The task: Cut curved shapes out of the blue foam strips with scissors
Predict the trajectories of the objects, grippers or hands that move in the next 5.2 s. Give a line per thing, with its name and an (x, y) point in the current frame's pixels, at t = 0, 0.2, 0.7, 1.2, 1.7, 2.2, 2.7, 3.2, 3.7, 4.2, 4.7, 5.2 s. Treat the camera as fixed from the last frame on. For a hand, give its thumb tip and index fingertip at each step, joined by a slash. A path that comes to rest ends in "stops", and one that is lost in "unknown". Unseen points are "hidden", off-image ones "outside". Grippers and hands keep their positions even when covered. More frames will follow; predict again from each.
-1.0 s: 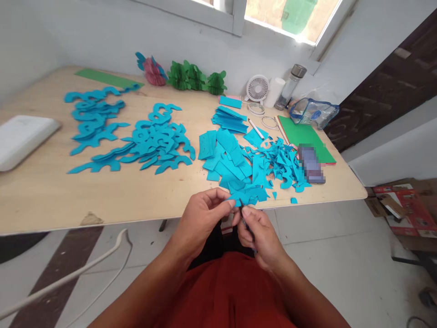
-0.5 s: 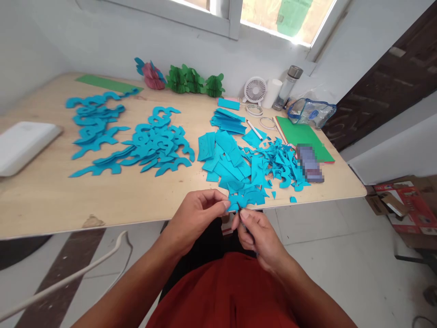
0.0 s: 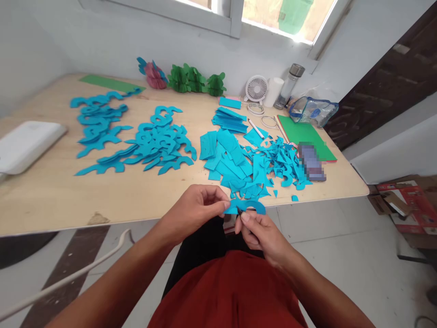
small dark scissors: (241, 214) (242, 215) (246, 215) (243, 213) (242, 214) (246, 225) (247, 227) (243, 222) (243, 219) stops
curved blue foam cutout: (242, 206) (240, 209) (235, 215) (234, 209) (236, 198) stops
left hand: (232, 204)/(228, 212) (232, 207)/(226, 214) (231, 212)/(228, 220) (229, 216)/(225, 222) (238, 205)/(232, 210) (238, 206)/(233, 211) (238, 208)/(233, 213) (237, 209)/(232, 215) (239, 210)/(233, 216) (236, 204)/(231, 210) (237, 206)/(232, 213) (238, 207)/(234, 213)
right hand: (241, 214)/(239, 234) (241, 216)/(240, 235) (241, 220)/(242, 241) (243, 215)/(244, 233) (242, 208)/(235, 225) (242, 208)/(234, 226) (242, 209)/(234, 228) (241, 210)/(235, 229) (242, 211)/(237, 230) stops

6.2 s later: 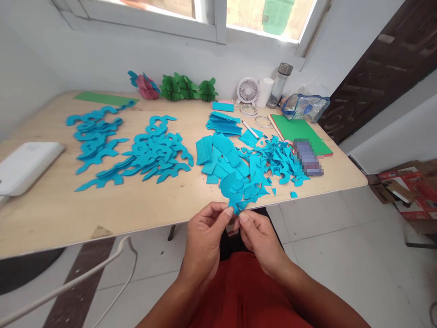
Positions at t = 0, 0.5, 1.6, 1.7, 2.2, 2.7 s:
small dark scissors: (240, 216) (240, 215) (257, 204) (257, 206) (264, 207) (262, 205)
curved blue foam cutout: (235, 198) (234, 197) (239, 208) (239, 208) (244, 209) (243, 204)
left hand: (235, 209)/(233, 214) (235, 209)/(233, 213) (240, 217)/(236, 223) (244, 220)/(238, 223) (251, 234)/(246, 227) (248, 227)/(242, 235)
right hand: (241, 213)/(238, 233) (241, 213)/(238, 233) (241, 208)/(243, 213) (242, 209)/(243, 214) (249, 209)/(250, 211) (248, 204)/(248, 206)

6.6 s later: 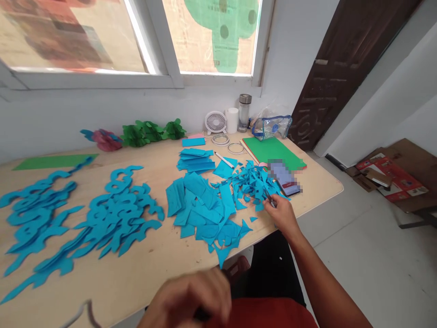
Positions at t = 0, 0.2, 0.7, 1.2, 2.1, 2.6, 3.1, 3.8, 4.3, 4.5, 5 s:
small dark scissors: (271, 200) (270, 201) (237, 217) (249, 225) (251, 220) (229, 228) (229, 209) (241, 201) (238, 212) (234, 214) (235, 216)
right hand: (263, 200)/(265, 207) (259, 201)/(262, 211) (224, 223)/(228, 227) (236, 232)/(240, 233) (240, 225)/(243, 230) (226, 233)/(221, 220) (227, 213)/(225, 204) (239, 204)/(238, 204) (234, 213)/(231, 213) (234, 219)/(231, 215) (240, 220)/(239, 216)

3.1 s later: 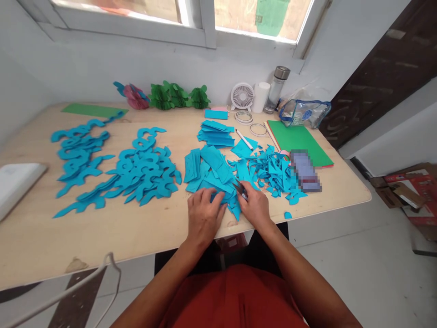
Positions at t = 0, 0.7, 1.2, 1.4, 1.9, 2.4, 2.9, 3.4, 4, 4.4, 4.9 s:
small dark scissors: (242, 190) (255, 186) (251, 196) (245, 196) (245, 198) (264, 177) (240, 212) (253, 189) stops
blue foam strip: hidden hidden hidden hidden (216, 200) (206, 201) (204, 202) stops
left hand: (223, 203)/(224, 196) (226, 205)/(226, 201) (229, 205)/(234, 202) (227, 202)/(233, 200) (219, 202)/(219, 203) (198, 200)/(197, 203) (206, 191)/(204, 190) (241, 167)/(252, 168) (236, 168)/(239, 171) (237, 163)/(240, 167) (243, 158)/(246, 160)
right hand: (239, 194)/(239, 185) (252, 188)/(251, 188) (247, 195)/(243, 195) (244, 201)/(242, 197) (250, 203)/(249, 199) (265, 181)/(265, 179) (242, 217)/(240, 210) (256, 193)/(255, 187) stops

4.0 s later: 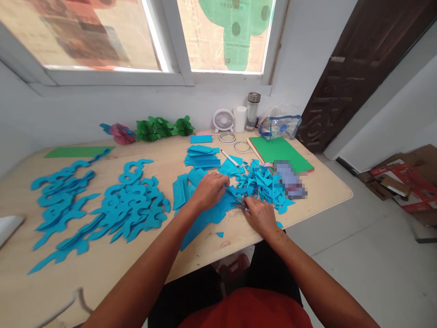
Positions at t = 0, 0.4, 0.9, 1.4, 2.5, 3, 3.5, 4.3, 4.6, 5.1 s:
small dark scissors: (242, 205) (243, 205) (243, 204) (243, 205) (247, 200) (236, 214) (231, 223) (228, 220) (227, 229) (228, 228)
blue foam strip with traced outline: hidden hidden (224, 190) (222, 194) (204, 215) (220, 213) (213, 238) (202, 231) (203, 231) (198, 226)
left hand: (223, 186)/(227, 189) (222, 181)/(226, 185) (227, 176)/(231, 177) (220, 191)/(212, 200) (199, 231)/(194, 245) (220, 238)/(219, 252) (205, 232)/(209, 227) (202, 230)/(195, 237) (208, 238)/(203, 246) (210, 238)/(208, 249)
right hand: (246, 208)/(245, 205) (246, 208)/(244, 204) (246, 208)/(245, 203) (245, 208)/(245, 205) (243, 204)/(243, 202) (223, 215)/(228, 220) (217, 228)/(226, 231) (215, 224)/(218, 231) (212, 234)/(219, 239) (214, 233)/(219, 239)

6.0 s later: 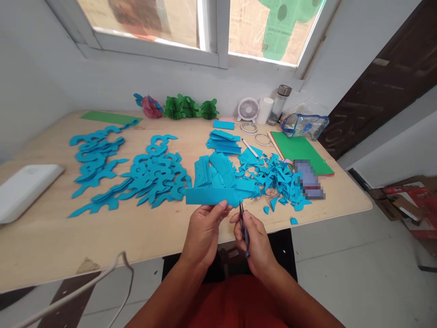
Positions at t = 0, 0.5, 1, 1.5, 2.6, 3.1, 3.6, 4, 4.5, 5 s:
small dark scissors: (244, 226) (249, 227) (249, 219) (249, 202) (240, 230) stops
blue foam strip with traced outline: (212, 197) (204, 223) (225, 233) (229, 216) (212, 203) (212, 203) stops
left hand: (230, 202)/(226, 204) (226, 210)/(226, 208) (223, 216)/(229, 209) (230, 216)/(223, 226) (233, 206)/(231, 220) (234, 206)/(232, 219) (235, 207)/(234, 218) (235, 207)/(233, 214) (235, 208)/(232, 218) (234, 210)/(232, 220)
right hand: (245, 211)/(233, 223) (251, 211)/(238, 222) (236, 218)/(242, 227) (238, 206)/(240, 212) (242, 212)/(233, 231) (244, 210)/(239, 239) (244, 210)/(240, 238) (244, 211)/(240, 239) (243, 212)/(239, 238) (242, 212)/(236, 235)

